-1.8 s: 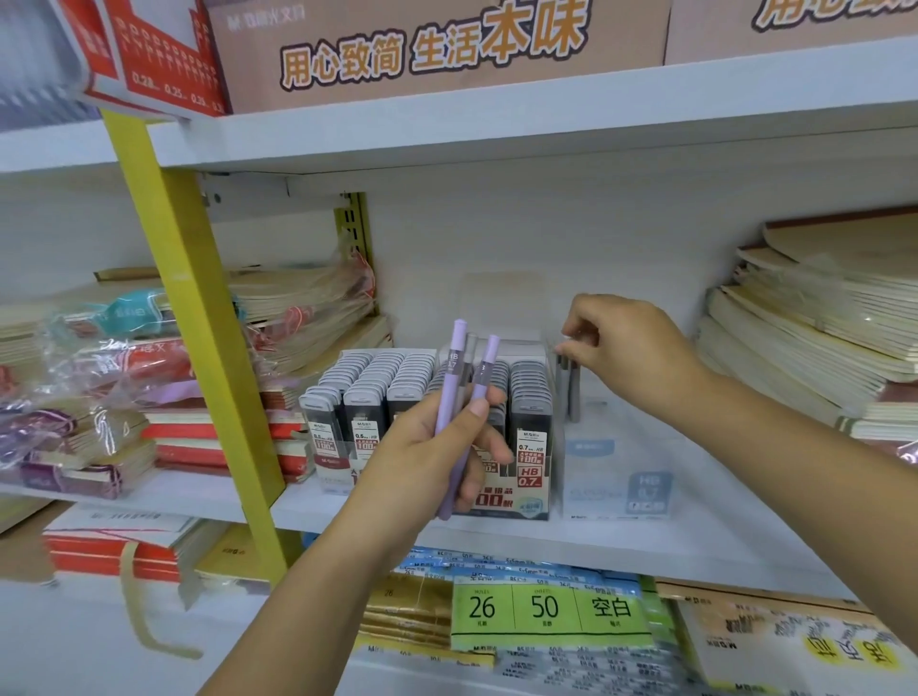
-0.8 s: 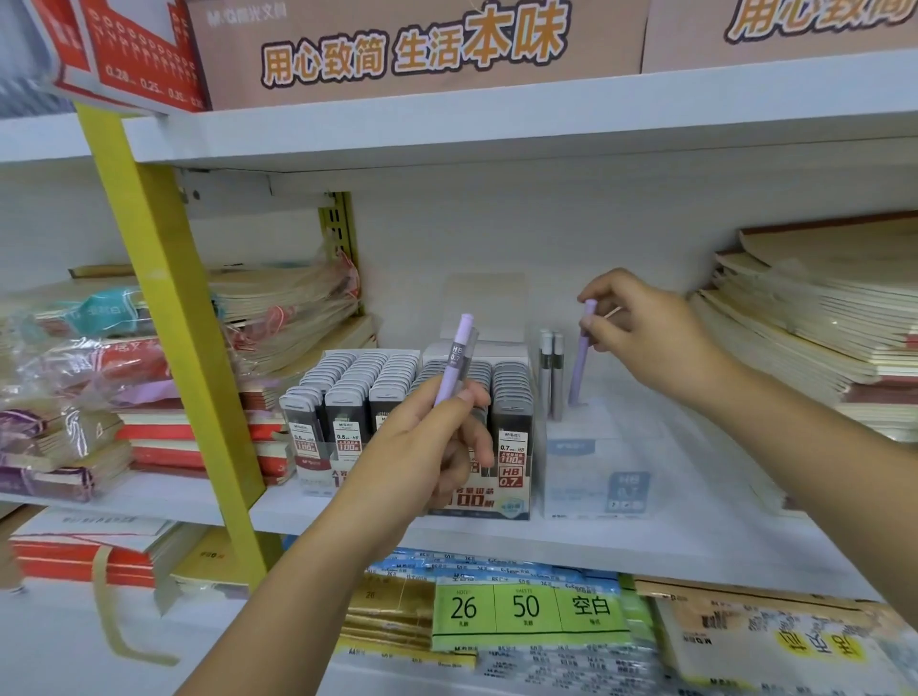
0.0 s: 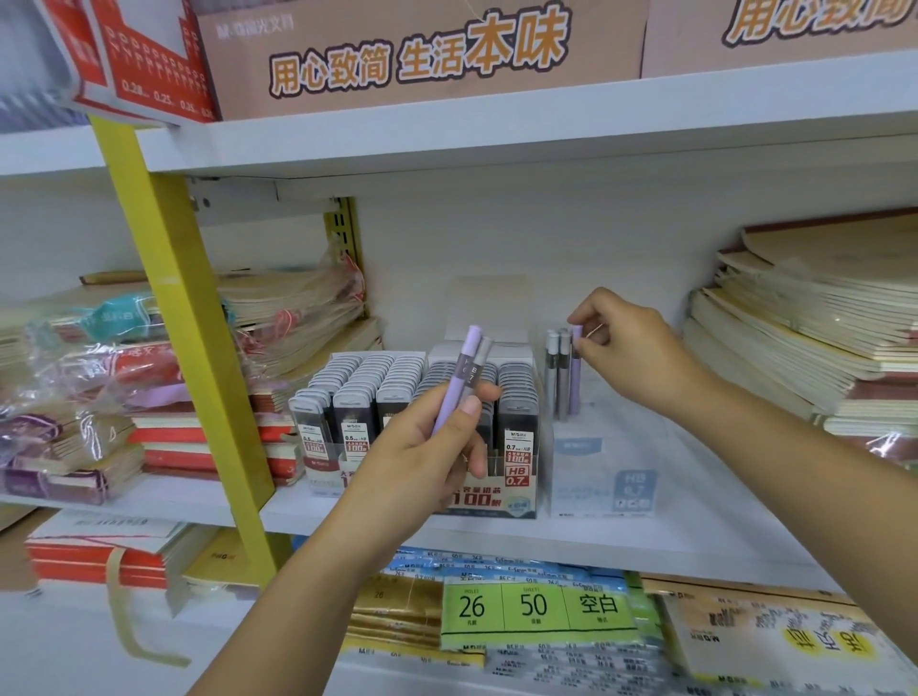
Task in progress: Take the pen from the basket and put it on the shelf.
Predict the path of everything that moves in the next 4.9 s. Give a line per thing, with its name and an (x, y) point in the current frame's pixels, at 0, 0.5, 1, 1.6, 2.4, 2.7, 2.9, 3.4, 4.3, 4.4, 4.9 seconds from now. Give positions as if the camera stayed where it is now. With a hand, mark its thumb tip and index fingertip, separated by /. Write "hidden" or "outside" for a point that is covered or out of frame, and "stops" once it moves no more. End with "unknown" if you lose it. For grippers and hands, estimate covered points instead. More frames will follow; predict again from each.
grey pen: (472, 379) (485, 379) (545, 349) (577, 369) (565, 380) stops
purple pen: (452, 395) (464, 394) (478, 402) (477, 394) (503, 396) (566, 353) (633, 326) (588, 371) (577, 384) stops
left hand: (471, 395)/(505, 390) (485, 394)/(519, 391) (498, 405)/(527, 402) (476, 398)/(508, 409) (505, 401)/(531, 396) (551, 393)/(550, 366) (568, 436)/(558, 375) (546, 470)/(550, 430) (519, 667)/(532, 653) outside outside
right hand: (578, 335)/(573, 326) (573, 314)/(556, 306) (575, 296)/(564, 280) (575, 334)/(572, 320) (564, 316)/(554, 329) (612, 288)/(606, 276) (647, 273)/(661, 255) (589, 333)/(601, 321) (633, 593)/(617, 569) outside outside

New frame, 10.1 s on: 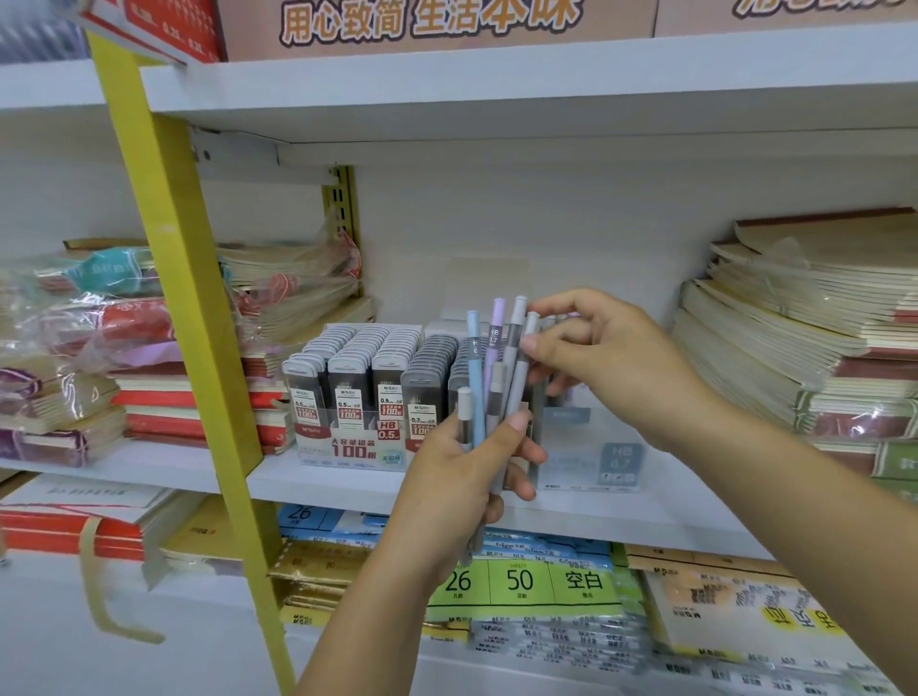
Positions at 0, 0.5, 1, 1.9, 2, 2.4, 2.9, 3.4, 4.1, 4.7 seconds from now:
bunch of pastel pens: (491, 387) (479, 391) (472, 393) (467, 395) (466, 398) (469, 400) (466, 402) (484, 406) stops
light grey pen: (519, 380) (562, 351) (552, 359) hidden hidden hidden hidden hidden hidden hidden
light grey pen: (509, 362) (507, 372) (500, 374) (594, 296) (606, 299) (564, 361) (548, 370) hidden hidden hidden
grey pen: hidden hidden hidden (484, 409) (485, 410) (487, 409) (486, 409) (521, 414) (592, 349) (573, 365)
purple pen: (491, 363) (481, 369) (474, 369) (475, 373) (476, 374) (478, 376) (478, 375) (509, 374) (498, 380) (501, 384)
light blue pen: (475, 377) (464, 380) (455, 382) (456, 384) (449, 385) (448, 387) (439, 388) (461, 387) stops
left hand: (524, 410)/(524, 420) (504, 407)/(515, 432) (496, 412)/(502, 425) (499, 411)/(509, 414) (492, 412)/(508, 411) (489, 416)/(509, 414) (486, 420)/(506, 411) (515, 424)/(539, 418) (497, 419)/(523, 413) (494, 423)/(521, 419)
right hand: (518, 338)/(520, 313) (562, 320)/(577, 300) (549, 326)/(561, 305) (622, 250)/(648, 217) (618, 261)/(645, 224) (554, 340)/(570, 316) (545, 358)/(546, 327) (532, 345)/(527, 348) (591, 315)/(598, 300) (564, 347)/(577, 322)

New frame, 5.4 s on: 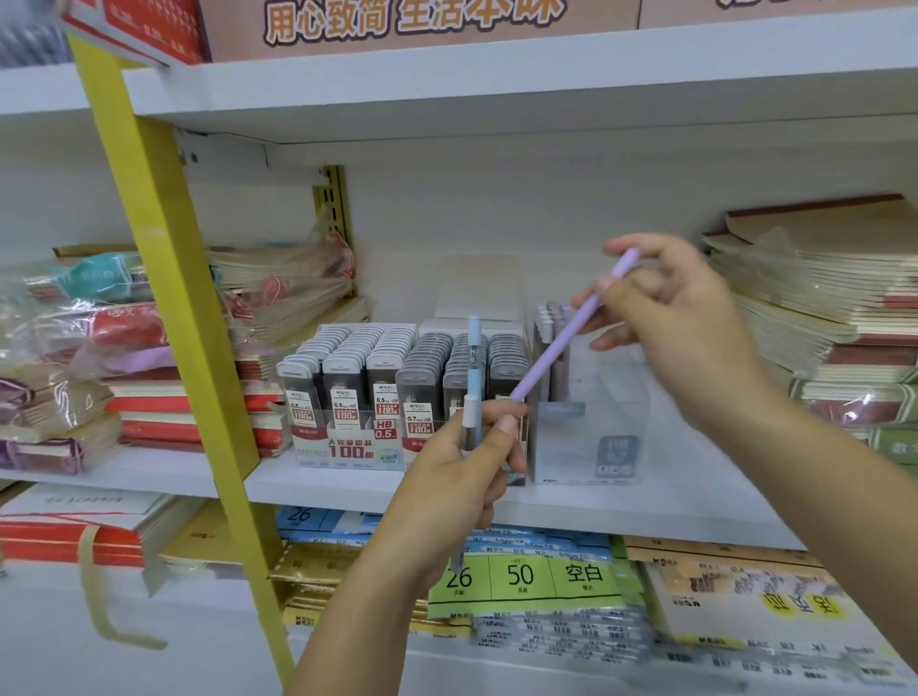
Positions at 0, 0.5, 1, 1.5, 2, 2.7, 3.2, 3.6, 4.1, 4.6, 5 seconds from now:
purple pen: (575, 324) (580, 349) (572, 354) (570, 354) (570, 354) (570, 354) (570, 354) (570, 354) (570, 354) hidden hidden
light blue pen: (475, 382) (478, 382) (476, 384) (485, 392) (574, 348) (584, 332) (583, 340) (579, 346) (577, 348) hidden hidden
light grey pen: (465, 478) (464, 477) (459, 479) (462, 488) (472, 496) (473, 482) (470, 483) (471, 484) (473, 488) (543, 412) (629, 307)
left hand: (508, 418)/(534, 409) (498, 421)/(529, 413) (494, 422)/(526, 418) (502, 427)/(538, 427) (523, 432)/(549, 436) (496, 439)/(524, 430) (494, 438)/(524, 431) (495, 437)/(525, 431) (499, 438)/(528, 433) (528, 450)/(550, 443) (523, 427)/(512, 383)
right hand: (601, 279)/(605, 250) (580, 331)/(576, 313) (568, 327)/(578, 306) (592, 308)/(578, 298) (599, 290)/(605, 260) (582, 307)/(586, 284) (577, 314)/(584, 294) (578, 308)/(574, 292) (603, 312)/(586, 282) (562, 353)/(549, 354) (660, 274)/(667, 247)

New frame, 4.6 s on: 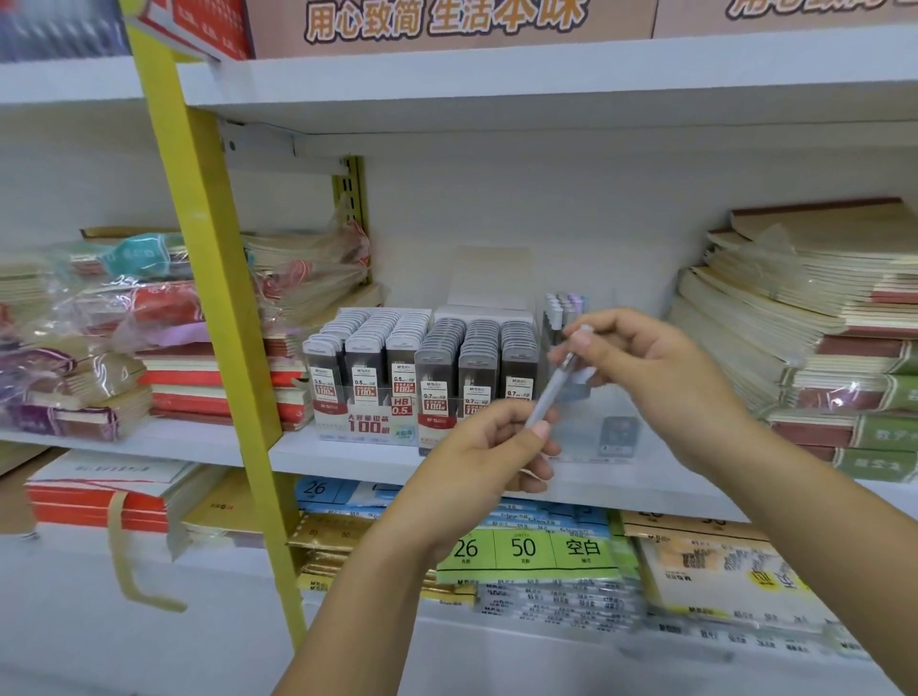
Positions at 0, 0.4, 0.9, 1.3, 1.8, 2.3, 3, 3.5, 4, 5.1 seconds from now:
light grey pen: (552, 390) (634, 295) (574, 339) (558, 349) hidden hidden hidden hidden hidden hidden
bunch of pastel pens: hidden hidden hidden hidden outside outside outside outside outside (528, 538)
left hand: (537, 425)/(558, 420) (533, 404)/(523, 364) (534, 407)/(530, 368) (535, 409)/(532, 370) outside outside outside outside outside (567, 558)/(558, 564)
right hand: (571, 336)/(560, 337) (665, 265)/(672, 240) (564, 324)/(574, 306) (562, 339)/(550, 317) (574, 688)/(560, 674) outside outside outside outside (648, 472)/(642, 444)

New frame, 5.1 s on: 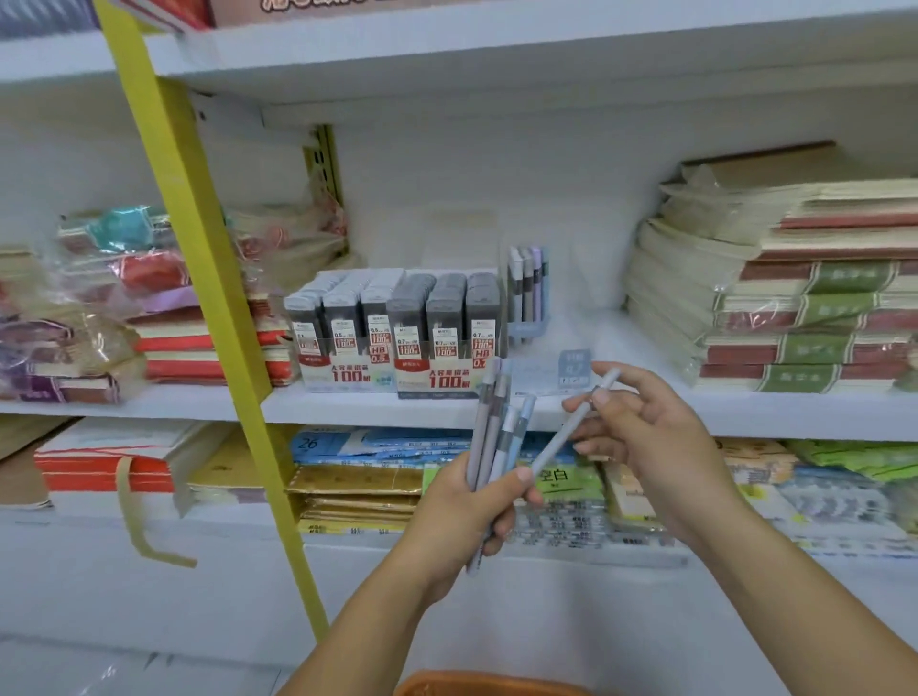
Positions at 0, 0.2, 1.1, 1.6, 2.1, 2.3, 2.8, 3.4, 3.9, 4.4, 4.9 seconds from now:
bunch of pastel pens: (492, 452) (484, 364) (444, 299) (440, 307) (431, 304) (444, 305) (464, 290) (458, 302) (455, 298) (458, 301) (468, 307)
light grey pen: (572, 423) (602, 301) (533, 281) (527, 296) (525, 291) (525, 291) hidden hidden hidden hidden hidden
light blue pen: hidden (506, 361) (467, 312) (462, 317) (454, 316) (470, 316) (584, 237) (544, 279) (544, 282) (546, 286) hidden
light blue pen: hidden hidden hidden hidden hidden hidden hidden (472, 292) (469, 289) (479, 295) (571, 228)
left hand: (528, 469)/(522, 477) (507, 386)/(508, 398) (471, 322)/(470, 330) (468, 328)/(467, 332) (460, 326)/(466, 338) (477, 325)/(480, 336) (494, 313)/(498, 337) (480, 329)/(493, 334) (481, 320)/(493, 351) (491, 315)/(500, 325) (494, 322)/(502, 330)
right hand: (593, 388)/(589, 367) (629, 264)/(636, 242) (519, 263)/(537, 242) (533, 263)/(530, 253) (546, 348)/(545, 332) (552, 330)/(560, 294) (601, 198)/(615, 173) (536, 260)/(542, 239) (537, 264)/(545, 242) (550, 252)/(550, 239) (583, 192)/(601, 154)

